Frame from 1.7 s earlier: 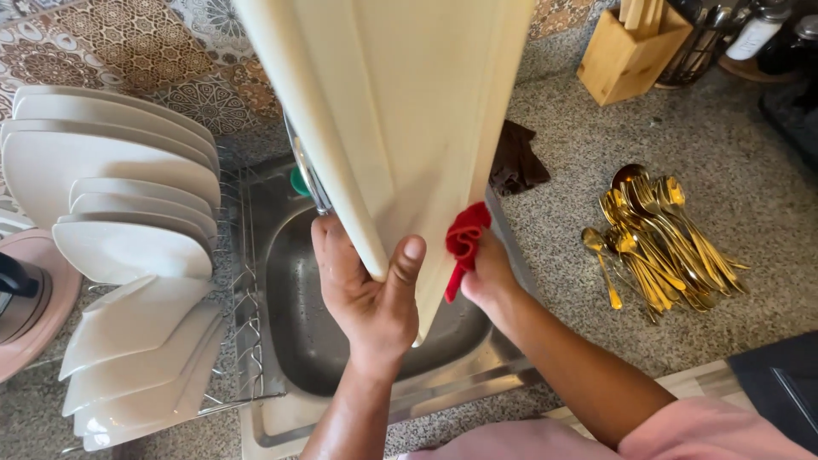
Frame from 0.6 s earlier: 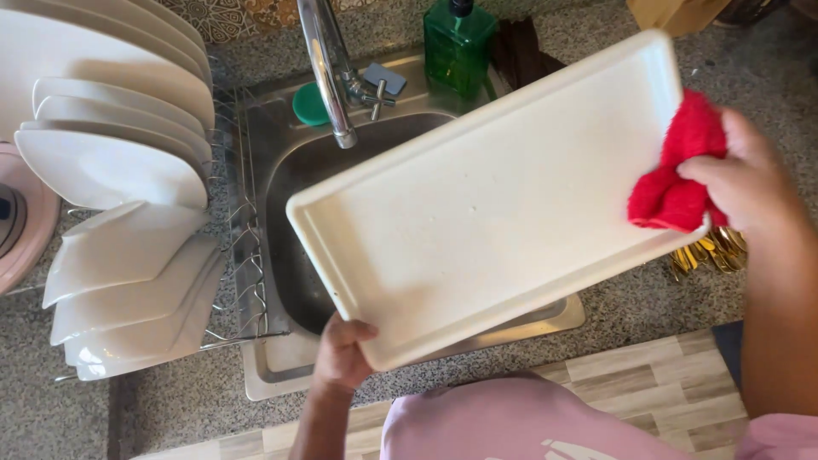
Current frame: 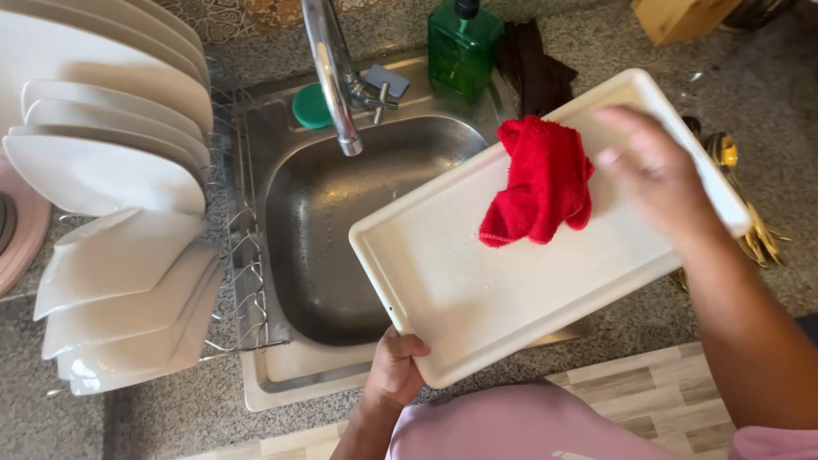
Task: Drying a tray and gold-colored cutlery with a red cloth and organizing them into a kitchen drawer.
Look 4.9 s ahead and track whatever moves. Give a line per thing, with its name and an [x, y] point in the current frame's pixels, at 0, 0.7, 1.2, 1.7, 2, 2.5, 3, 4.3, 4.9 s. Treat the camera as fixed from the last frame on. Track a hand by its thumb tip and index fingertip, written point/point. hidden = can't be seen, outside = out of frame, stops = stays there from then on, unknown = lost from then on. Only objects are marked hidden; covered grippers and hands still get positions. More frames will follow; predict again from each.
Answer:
cream rectangular tray: [543, 236] [553, 211] [528, 229] [471, 218] [460, 246] [472, 252] [470, 232] [441, 274] [433, 254]
red cloth: [539, 181] [423, 315] [443, 256] [421, 326] [396, 302] [560, 147] [507, 285] [671, 210] [639, 219]
left hand: [427, 351]/[441, 306] [417, 359]/[429, 326] [398, 363]/[419, 320] [372, 353]/[386, 310] [366, 315]/[385, 312] [368, 366]/[380, 332] [382, 368]/[386, 331] [357, 439]/[349, 385] [391, 427]/[389, 374]
right hand: [602, 159]/[597, 114] [424, 354]/[420, 355] [452, 302]/[423, 248] [384, 362]/[375, 360] [377, 321]/[374, 316] [559, 166]/[556, 139] [510, 314]/[496, 314] [682, 216]/[668, 182] [526, 333]/[543, 249]

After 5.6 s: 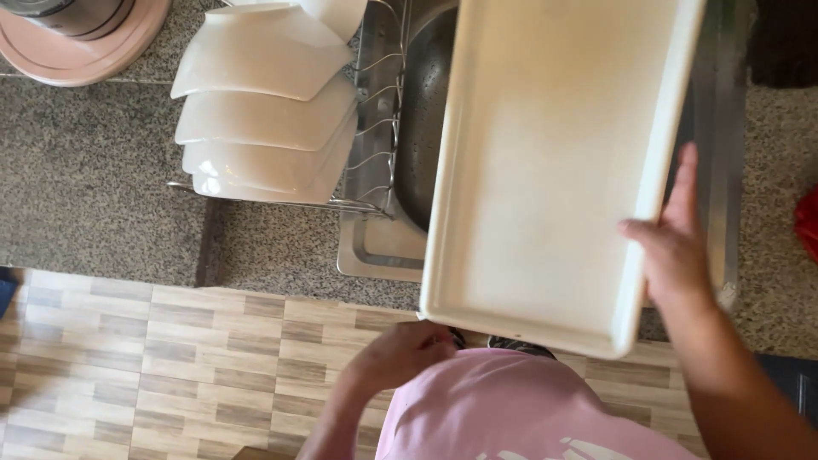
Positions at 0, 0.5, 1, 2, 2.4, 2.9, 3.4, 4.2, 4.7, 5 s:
cream rectangular tray: [556, 147] [553, 145] [582, 170] [442, 83] [431, 73] [411, 60] [398, 56] [375, 87] [383, 98] [380, 91]
wire dish rack with white dishes: [288, 45] [288, 45] [288, 45] [290, 27] [283, 23] [283, 29] [289, 42] [293, 66] [303, 59] [304, 46]
left hand: [448, 351]/[452, 356] [361, 294]/[369, 288] [347, 254]/[351, 239] [376, 247]/[359, 227] [404, 257]/[363, 213] [422, 239]/[379, 212] [401, 216]/[371, 208] [302, 240]/[303, 258] [264, 219]/[275, 230] [265, 227]/[276, 227]
right hand: [620, 224]/[677, 148] [641, 181]/[639, 112] [669, 190]/[658, 125] [503, 81]/[485, 31] [486, 70]/[473, 22] [477, 58]/[465, 13] [461, 33]/outside [424, 68]/[425, 59] [407, 102]/[413, 91] [403, 107]/[409, 104]

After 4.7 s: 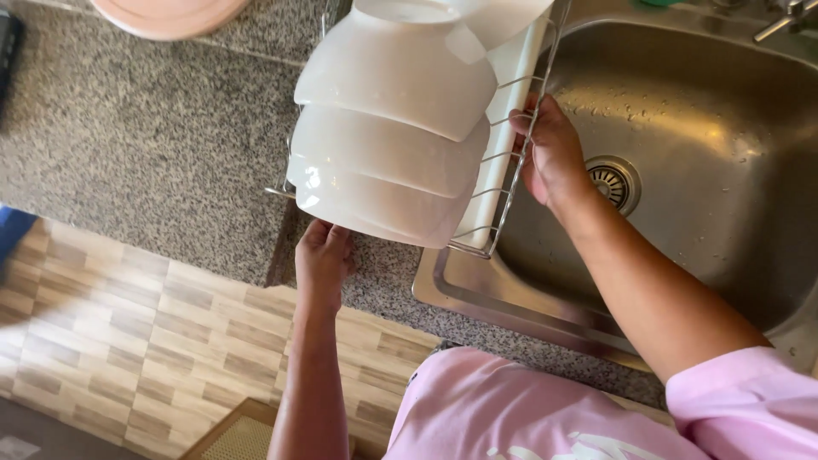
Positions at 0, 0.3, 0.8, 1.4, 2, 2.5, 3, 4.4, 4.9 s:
cream rectangular tray: [498, 115] [501, 109] [499, 91] stops
wire dish rack with white dishes: [415, 51] [421, 38] [416, 69] [416, 69] [416, 69] [416, 69] [416, 69] hidden hidden
left hand: [340, 219]/[349, 231] [343, 230]/[352, 230] [456, 305]/[478, 303] [769, 366]/[770, 355] outside outside outside outside outside
right hand: [513, 116]/[523, 105] [510, 123]/[517, 120] [567, 226]/[580, 193] outside outside outside outside outside outside

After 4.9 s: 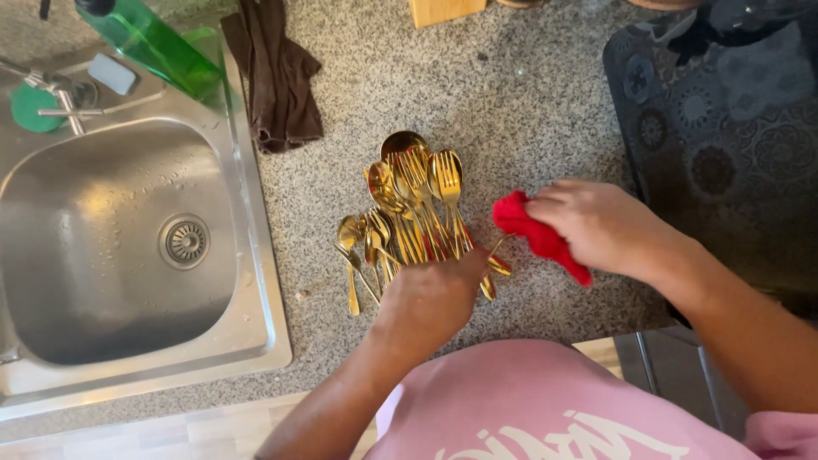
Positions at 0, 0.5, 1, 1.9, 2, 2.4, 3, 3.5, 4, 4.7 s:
red cloth: [537, 233] [561, 217] [518, 199] [519, 243] [507, 239] [497, 233] [440, 335] [447, 410] [431, 433] outside
gold spoon: [497, 245] [521, 234] [514, 181] [510, 228] [509, 218] [492, 213] [471, 303] [443, 379] [446, 404] outside
kitchen drawer with cutlery organizer: hidden hidden hidden hidden hidden hidden [615, 346] [615, 346] [615, 346] [596, 340]
left hand: [479, 273]/[475, 280] [504, 265]/[499, 264] [512, 239]/[519, 251] [494, 272]/[506, 289] [497, 267]/[508, 282] [484, 269]/[499, 288] [435, 358]/[435, 367] [400, 422]/[437, 362] [434, 430]/[440, 394] outside/[426, 458]
right hand: [550, 223]/[526, 227] [561, 226]/[554, 233] [467, 272]/[462, 282] [517, 239]/[514, 253] [498, 245]/[494, 257] [482, 269]/[477, 270] [427, 356]/[428, 341] [432, 406]/[442, 378] [567, 402]/[548, 352] [659, 354]/[611, 347]

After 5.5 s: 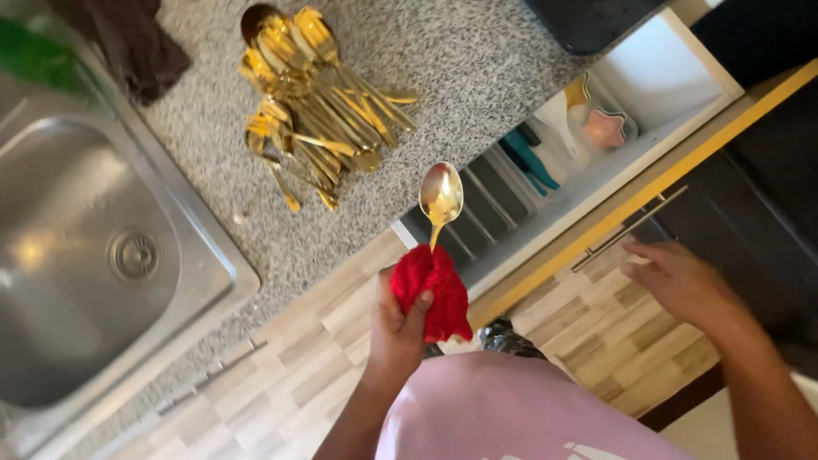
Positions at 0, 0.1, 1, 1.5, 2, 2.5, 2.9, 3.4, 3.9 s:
red cloth: [432, 291] [422, 291] [372, 335] [487, 218] [581, 198] [501, 256] [485, 289] [518, 259] [476, 300]
gold spoon: [433, 240] [419, 239] [272, 209] [510, 213] [517, 219] [503, 224] [471, 265] [477, 281] [464, 274]
left hand: [426, 290]/[417, 274] [421, 298]/[409, 268] [280, 198]/[311, 213] [477, 252]/[477, 271] [504, 229]/[506, 254] [504, 228]/[516, 232] [448, 237]/[460, 230] [322, 202]/[348, 186] [238, 184]/[253, 159]
right hand: [628, 265]/[626, 247] [585, 293]/[573, 262] [370, 329]/[375, 315] [492, 250]/[503, 217] [602, 194]/[608, 191] [474, 263]/[488, 249] [483, 289]/[484, 282] [527, 277]/[520, 267] [469, 290]/[474, 292]

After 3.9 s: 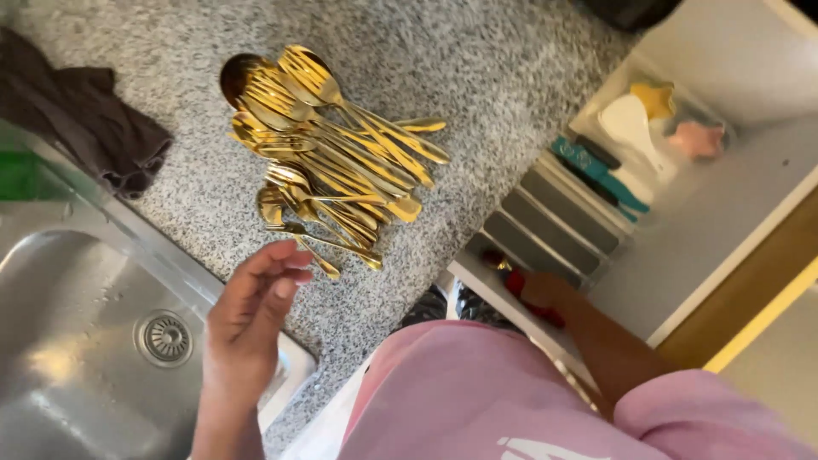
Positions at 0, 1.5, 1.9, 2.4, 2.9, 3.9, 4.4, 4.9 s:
red cloth: [527, 294] [525, 161] [511, 182] [512, 212] [500, 225] [553, 208] [538, 265] [568, 252]
gold spoon: [506, 268] [530, 276] stops
gold fork: [364, 115] [364, 115] [377, 205] [367, 199] [509, 209] [533, 257] [543, 253] [560, 259]
left hand: [289, 284]/[293, 246] [394, 259]/[390, 237] [391, 221]/[360, 209] [372, 198]/[359, 201] [491, 252]/[481, 256] [520, 277]/[533, 284] [533, 290]/[539, 294] [506, 314]/[505, 322]
right hand: [518, 287]/[521, 285] [599, 166]/[546, 109] [605, 153]/[518, 128] [552, 245]/[514, 181] [495, 243]/[502, 204] [557, 200]/[568, 176] [548, 255]/[544, 243] [572, 241]/[579, 229]

